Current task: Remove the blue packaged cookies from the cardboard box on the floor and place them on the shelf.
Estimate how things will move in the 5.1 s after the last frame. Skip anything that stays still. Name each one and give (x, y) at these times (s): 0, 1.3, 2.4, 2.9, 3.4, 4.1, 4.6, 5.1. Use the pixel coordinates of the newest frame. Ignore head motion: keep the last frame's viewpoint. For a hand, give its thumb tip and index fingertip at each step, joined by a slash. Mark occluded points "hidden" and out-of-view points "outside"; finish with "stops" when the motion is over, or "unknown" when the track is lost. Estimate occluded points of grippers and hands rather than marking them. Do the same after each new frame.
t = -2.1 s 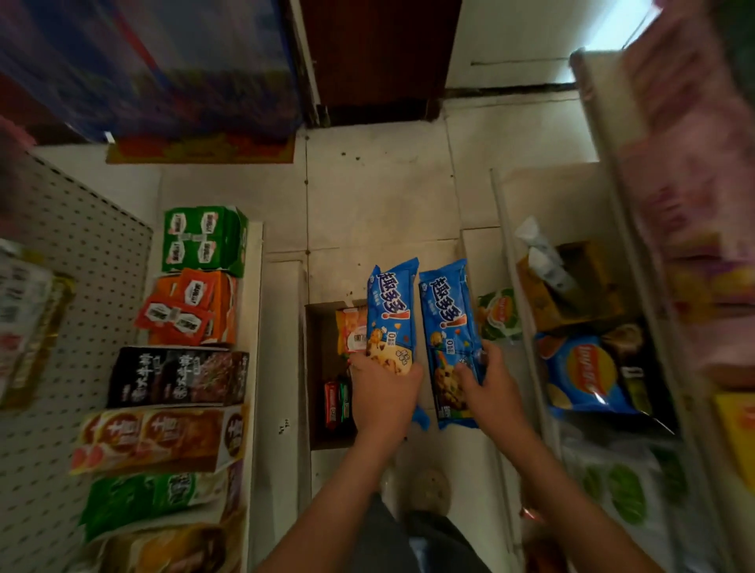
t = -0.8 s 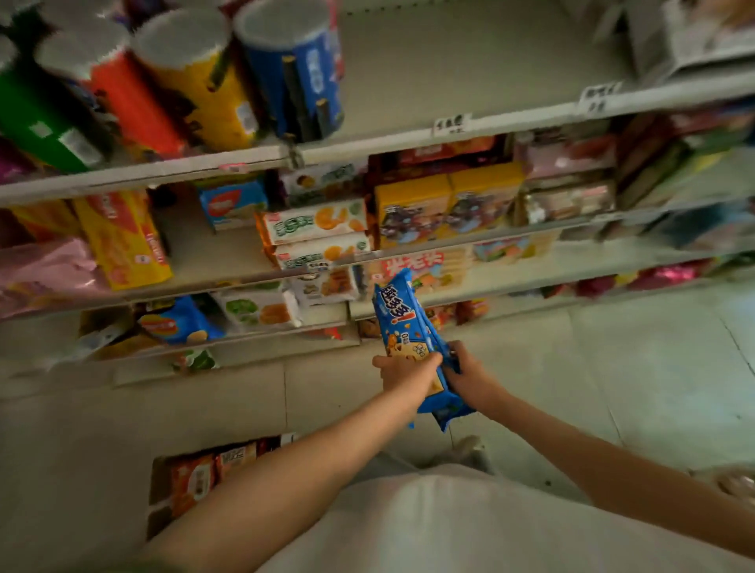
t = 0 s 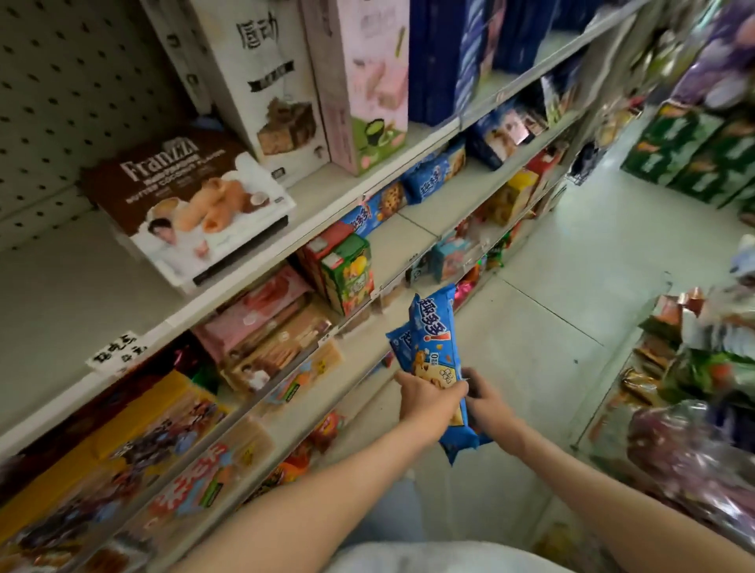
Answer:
blue cookie pack with pale cookie picture: (440, 363) (465, 178) (464, 172) (471, 159) (450, 175) stops
blue cookie pack with brown cookie picture: (410, 357) (514, 157) (494, 152) (439, 200) (436, 210) (452, 199) (451, 204) (394, 231)
left hand: (464, 380)/(420, 377) (461, 162)/(464, 184) (463, 170)/(471, 166) (433, 181)/(417, 215) (432, 187)/(436, 199) (446, 180)/(455, 190) (444, 184)/(454, 191) (393, 206)/(392, 220)
right hand: (451, 396)/(448, 381) (522, 157)/(519, 151) (502, 145)/(486, 138) (466, 182)/(445, 177) (459, 193)/(437, 165) (461, 180)/(444, 160) (467, 177)/(448, 159) (437, 188)/(420, 184)

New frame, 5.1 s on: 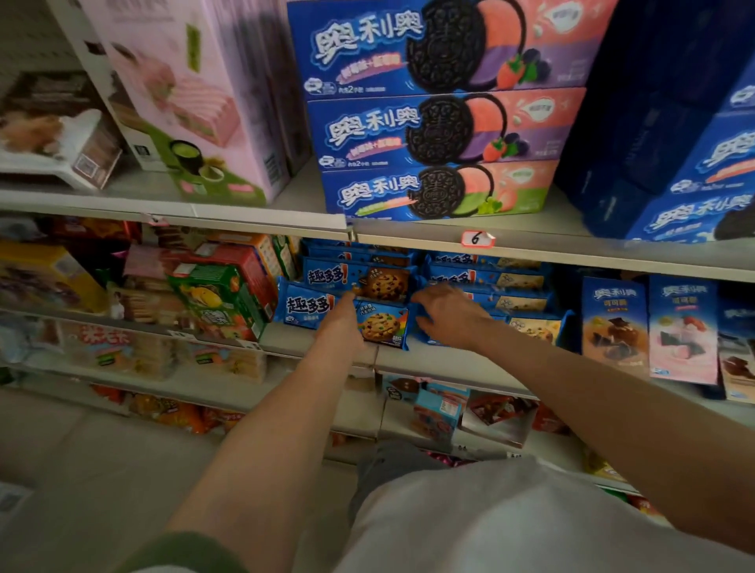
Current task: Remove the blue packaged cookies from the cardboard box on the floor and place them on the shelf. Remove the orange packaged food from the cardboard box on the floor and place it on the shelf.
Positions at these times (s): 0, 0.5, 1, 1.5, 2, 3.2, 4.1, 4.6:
blue cookie pack with pale cookie picture: (500, 327) (500, 327) (500, 327) (486, 333) (482, 332) (499, 321) hidden hidden
blue cookie pack with brown cookie picture: (343, 314) (348, 314) (353, 300) (341, 301) (341, 301) (341, 301) (341, 301) hidden
left hand: (356, 289)/(361, 304) (352, 289)/(358, 302) (369, 296)/(367, 305) (418, 323)/(412, 325) (435, 326)/(420, 309) (424, 318)/(419, 310) outside outside
right hand: (418, 314)/(412, 293) (393, 324)/(388, 291) (404, 303)/(395, 271) (454, 315)/(457, 293) (477, 329)/(475, 298) (440, 319)/(436, 294) outside outside

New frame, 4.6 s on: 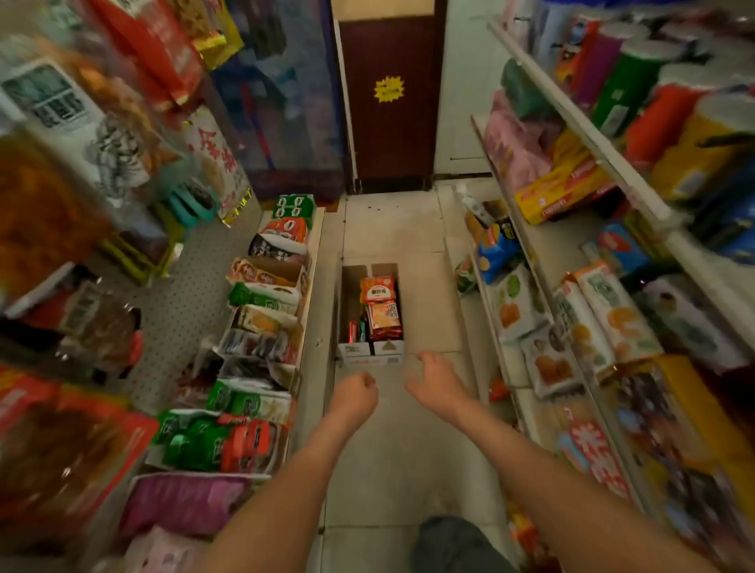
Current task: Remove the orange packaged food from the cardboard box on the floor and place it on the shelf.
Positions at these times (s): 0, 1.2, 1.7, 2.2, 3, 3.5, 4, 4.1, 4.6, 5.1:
orange ring biscuit pack: (377, 289) (377, 289) (378, 289) (377, 290) (377, 289) (391, 254) (401, 218) (409, 216) (468, 245) (538, 244)
left hand: (369, 383)/(372, 383) (366, 287)/(361, 289) (366, 300)/(358, 304) (364, 299)/(364, 296) (355, 287)/(351, 289) (372, 239)/(372, 240) (400, 187)/(395, 204) (406, 184)/(404, 205) (476, 206)/(481, 233) (533, 199)/(541, 224)
right hand: (406, 381)/(417, 357) (379, 286)/(378, 288) (378, 287)/(380, 294) (384, 285)/(382, 293) (379, 286)/(381, 294) (394, 245)/(398, 249) (414, 198)/(420, 203) (424, 194)/(429, 198) (498, 217)/(503, 226) (575, 202)/(580, 202)

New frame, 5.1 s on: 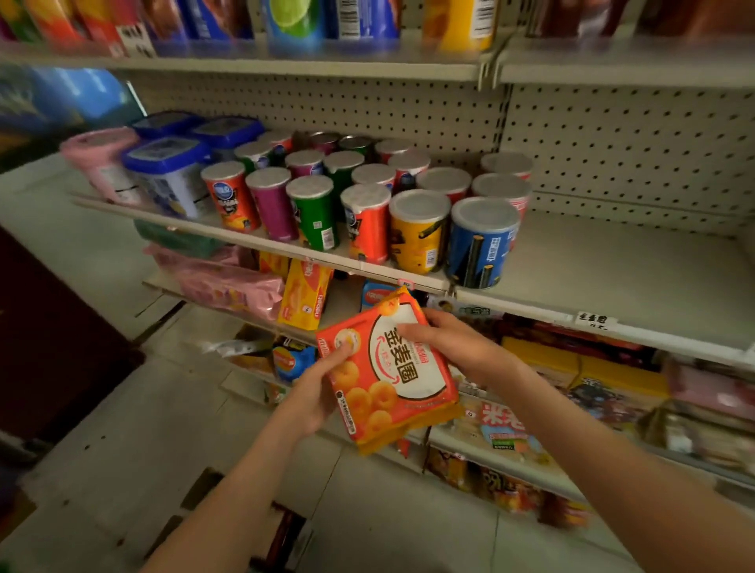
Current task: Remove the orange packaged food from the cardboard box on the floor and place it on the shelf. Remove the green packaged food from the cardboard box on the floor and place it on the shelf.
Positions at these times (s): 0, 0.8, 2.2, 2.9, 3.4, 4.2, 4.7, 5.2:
orange ring biscuit pack: (388, 370) (734, 386) (594, 199) (611, 197) (621, 190) hidden hidden hidden
left hand: (354, 347)/(365, 350) (685, 334)/(656, 329) (564, 184)/(549, 192) (565, 205)/(561, 193) (575, 219)/(575, 210) (268, 397)/(277, 386) (151, 520)/(152, 507) (205, 526)/(202, 529)
right hand: (396, 329)/(392, 323) (735, 311)/(699, 315) (615, 204)/(634, 197) (614, 227)/(645, 206) (620, 223)/(646, 197) (302, 378)/(283, 358) (193, 458)/(180, 459) (221, 504)/(212, 503)

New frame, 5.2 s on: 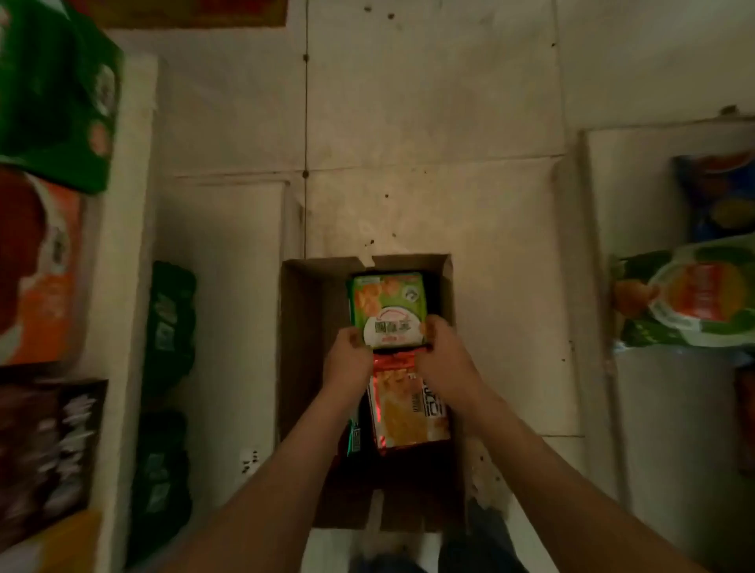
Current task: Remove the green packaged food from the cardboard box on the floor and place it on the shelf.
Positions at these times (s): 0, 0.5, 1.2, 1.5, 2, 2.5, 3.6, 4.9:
green ring biscuit pack: (388, 311) (388, 310) (375, 320) (454, 290) hidden hidden hidden hidden
left hand: (369, 339)/(364, 328) (366, 316)/(346, 313) (334, 322)/(322, 332) (343, 283)/(315, 290) unknown
right hand: (413, 351)/(405, 323) (404, 314)/(424, 308) (391, 333)/(424, 320) (515, 312)/(526, 301) unknown

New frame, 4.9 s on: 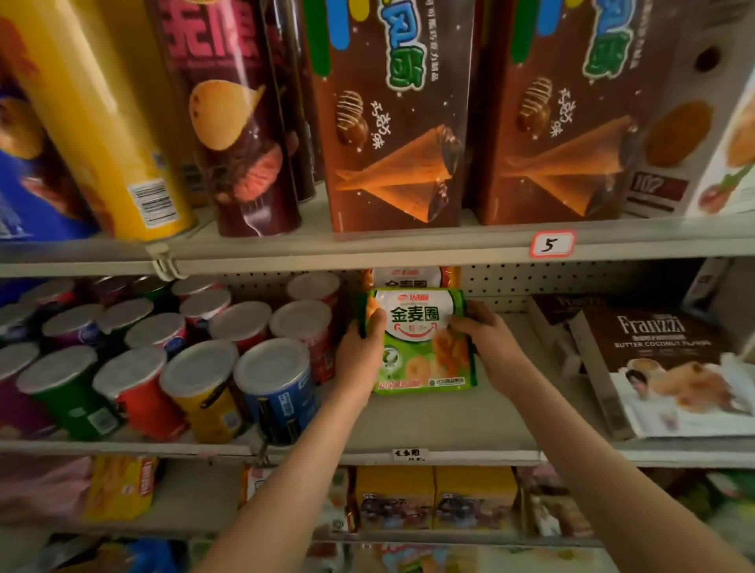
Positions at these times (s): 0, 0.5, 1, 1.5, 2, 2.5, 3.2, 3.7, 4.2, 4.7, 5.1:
orange ring biscuit pack: (410, 280) (410, 280) (419, 288) (493, 301) (524, 309) (519, 305) (426, 337) (425, 345) (415, 333) (415, 325) (412, 324)
green ring biscuit pack: (418, 340) (413, 347) (398, 359) (398, 350) (406, 325) (403, 319) (406, 285) (402, 279) stops
left hand: (381, 308)/(376, 314) (379, 316)/(380, 327) (359, 327)/(361, 335) (353, 325)/(348, 336) (374, 297)/(361, 304) (382, 307)/(361, 307) (370, 317)/(379, 305) (369, 297)/(395, 311) (367, 282)/(388, 294) (353, 274)/(388, 292) (355, 277)/(388, 291)
right hand: (448, 320)/(450, 307) (452, 309)/(445, 313) (443, 300)/(440, 314) (519, 294)/(523, 297) (548, 303)/(555, 303) (546, 298)/(554, 292) (460, 325)/(453, 318) (436, 346)/(457, 315) (422, 335)/(436, 298) (420, 343)/(449, 293) (414, 345)/(426, 302)

